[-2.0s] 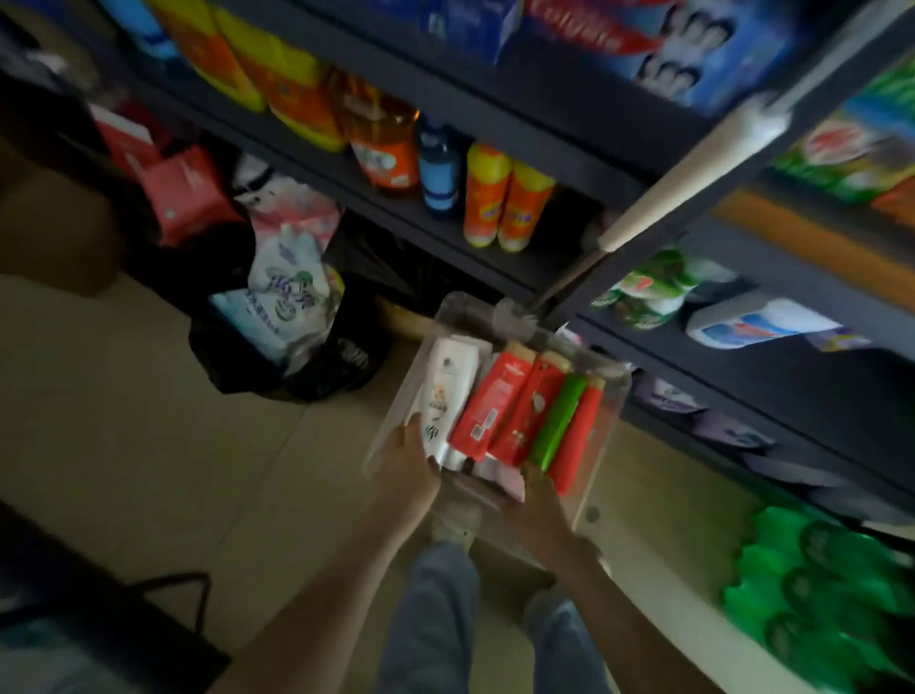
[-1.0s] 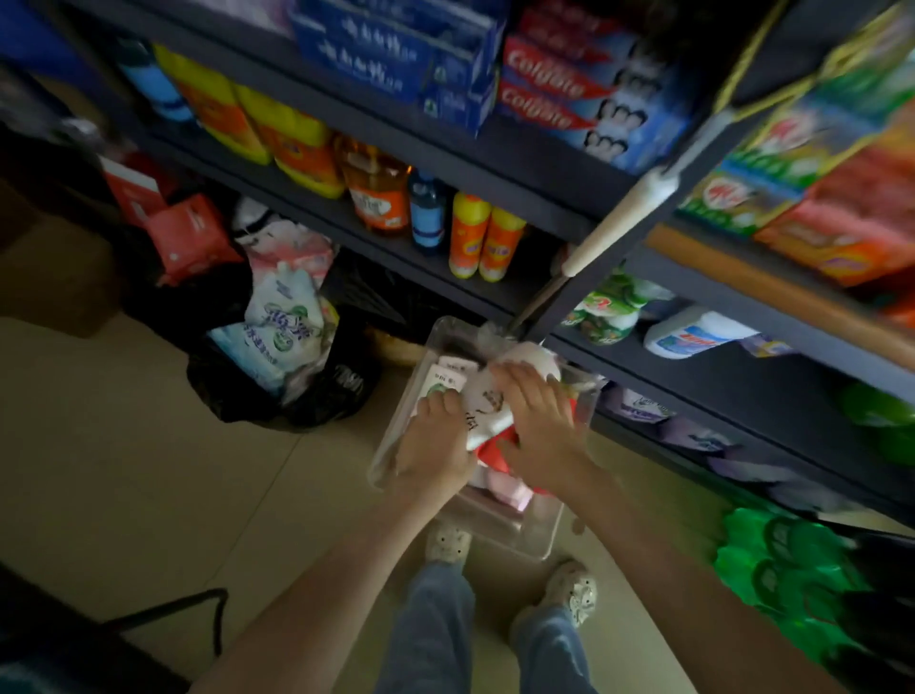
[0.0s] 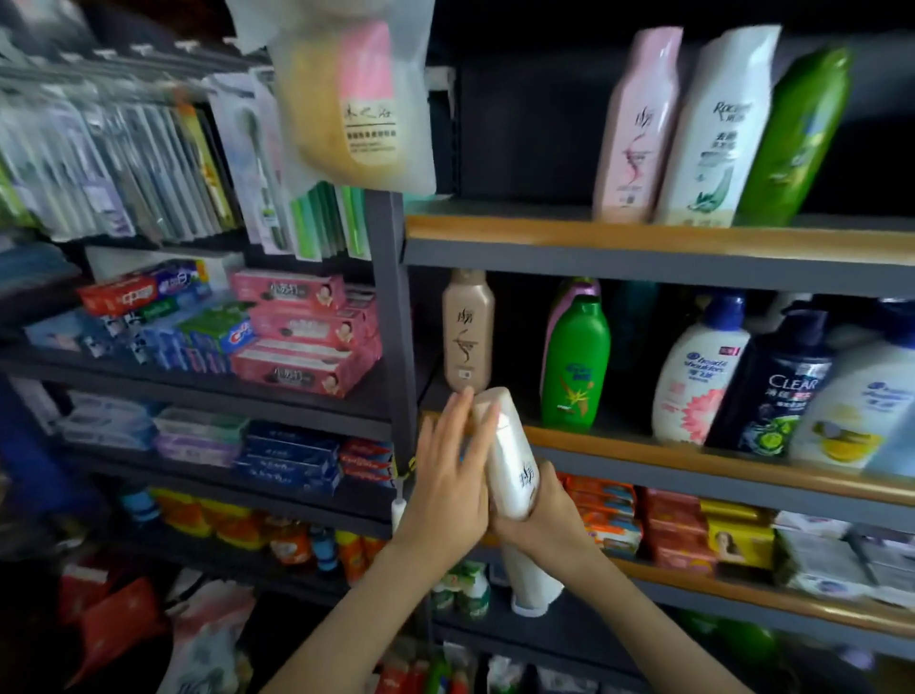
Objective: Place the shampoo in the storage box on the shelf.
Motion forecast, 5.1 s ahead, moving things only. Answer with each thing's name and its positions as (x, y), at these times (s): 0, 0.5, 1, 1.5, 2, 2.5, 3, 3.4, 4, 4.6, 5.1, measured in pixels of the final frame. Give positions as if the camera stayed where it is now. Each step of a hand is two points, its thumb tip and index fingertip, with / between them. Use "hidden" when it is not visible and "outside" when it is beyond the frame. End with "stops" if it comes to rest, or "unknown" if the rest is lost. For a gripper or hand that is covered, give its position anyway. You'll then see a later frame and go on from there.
white shampoo bottle with gold swirl: (509, 461) (491, 395) (480, 365) (470, 342) (471, 341) (476, 346) (506, 369) (486, 361) (476, 346) (475, 339) (474, 336)
left hand: (476, 456)/(500, 396) (488, 418)/(481, 370) (467, 382)/(460, 341) (454, 357)/(451, 337) (449, 360)/(444, 332) (451, 379)/(448, 334) (425, 391)/(438, 364) (403, 389)/(402, 365) (469, 360)/(438, 324) (490, 373)/(438, 319) (488, 364)/(444, 317)
right hand: (484, 519)/(513, 482) (461, 438)/(481, 391) (461, 388)/(476, 348) (456, 364)/(479, 347) (449, 362)/(483, 356) (449, 377)/(484, 351) (471, 396)/(501, 369) (453, 390)/(478, 360) (464, 372)/(479, 354) (455, 397)/(498, 328) (460, 400)/(483, 332)

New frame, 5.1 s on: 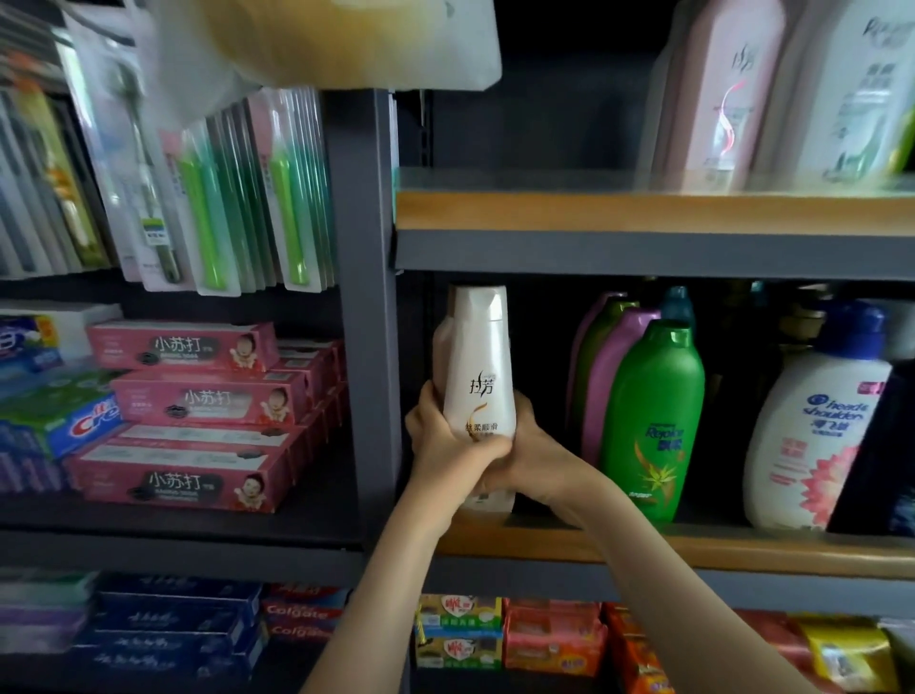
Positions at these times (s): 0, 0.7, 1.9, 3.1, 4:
white shampoo bottle with gold swirl: (480, 396) (441, 375) (513, 374) (515, 394) (515, 394)
left hand: (510, 436)/(433, 373) (465, 394)/(425, 356) (513, 403)/(476, 361) outside outside
right hand: (471, 498)/(489, 391) (415, 415)/(471, 362) (519, 415)/(523, 399) outside outside

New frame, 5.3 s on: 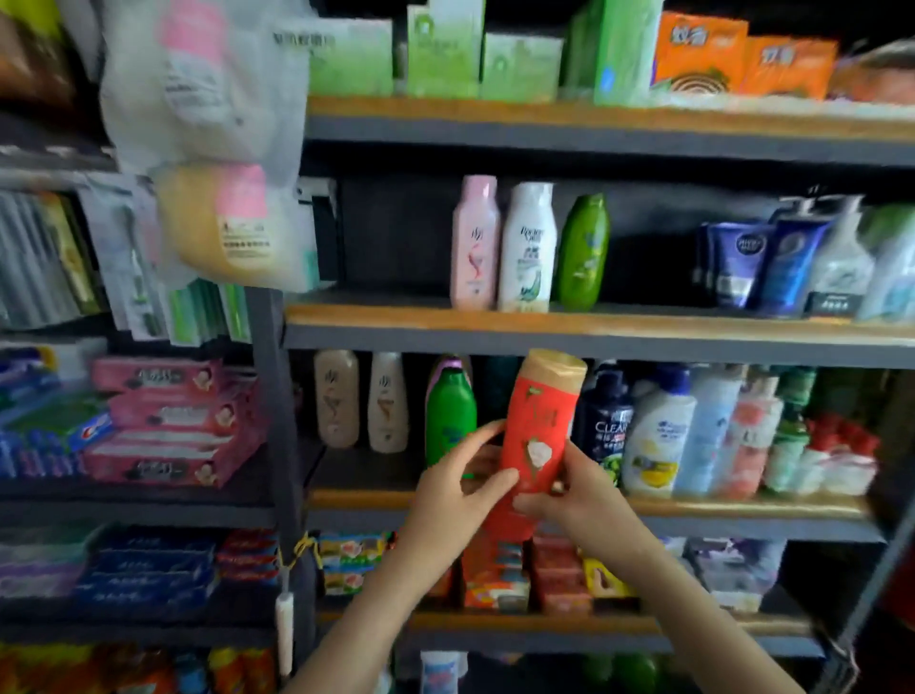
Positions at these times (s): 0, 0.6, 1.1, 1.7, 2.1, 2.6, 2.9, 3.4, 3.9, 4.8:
red shampoo bottle with gold cap: (532, 446) (706, 238) (651, 252) (626, 252) stops
left hand: (517, 471)/(509, 421) (539, 295)/(550, 272) (591, 272)/(596, 264) (604, 281)/(600, 281) (604, 276)/(602, 282) (608, 346)/(603, 318) (517, 507)/(519, 475) outside outside outside
right hand: (514, 501)/(517, 450) (657, 288)/(674, 263) (642, 296)/(641, 271) (622, 286)/(615, 265) (634, 282)/(643, 267) (654, 318)/(658, 301) (547, 467)/(549, 436) outside outside outside

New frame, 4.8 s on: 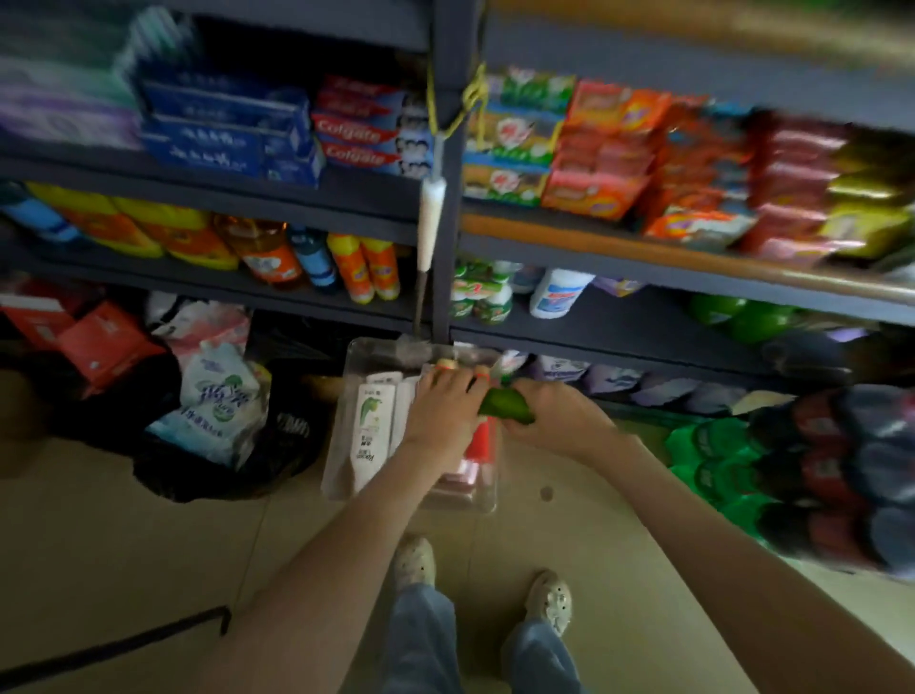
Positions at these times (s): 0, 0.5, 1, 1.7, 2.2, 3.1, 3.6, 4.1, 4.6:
green shampoo bottle: (503, 403) (889, 141) outside hidden hidden hidden hidden hidden hidden
left hand: (487, 408)/(491, 367) outside/(866, 100) unknown
right hand: (500, 414)/(507, 396) (889, 206)/(902, 147) outside unknown

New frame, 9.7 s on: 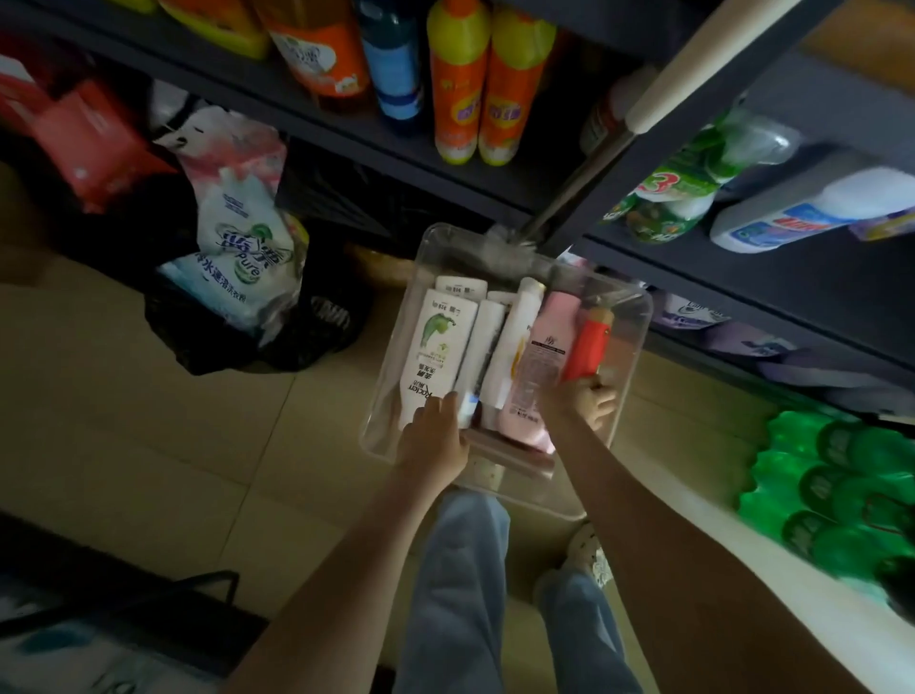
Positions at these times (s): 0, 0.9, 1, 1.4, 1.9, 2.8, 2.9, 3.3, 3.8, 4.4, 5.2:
red shampoo bottle with gold cap: (583, 358) (561, 352) (557, 344) outside hidden hidden hidden hidden hidden hidden hidden
left hand: (460, 427)/(453, 388) (578, 377)/(556, 369) (603, 360)/(575, 359) outside unknown
right hand: (554, 395)/(598, 384) (551, 376)/(570, 364) (561, 380)/(579, 358) (846, 555)/(845, 476) unknown

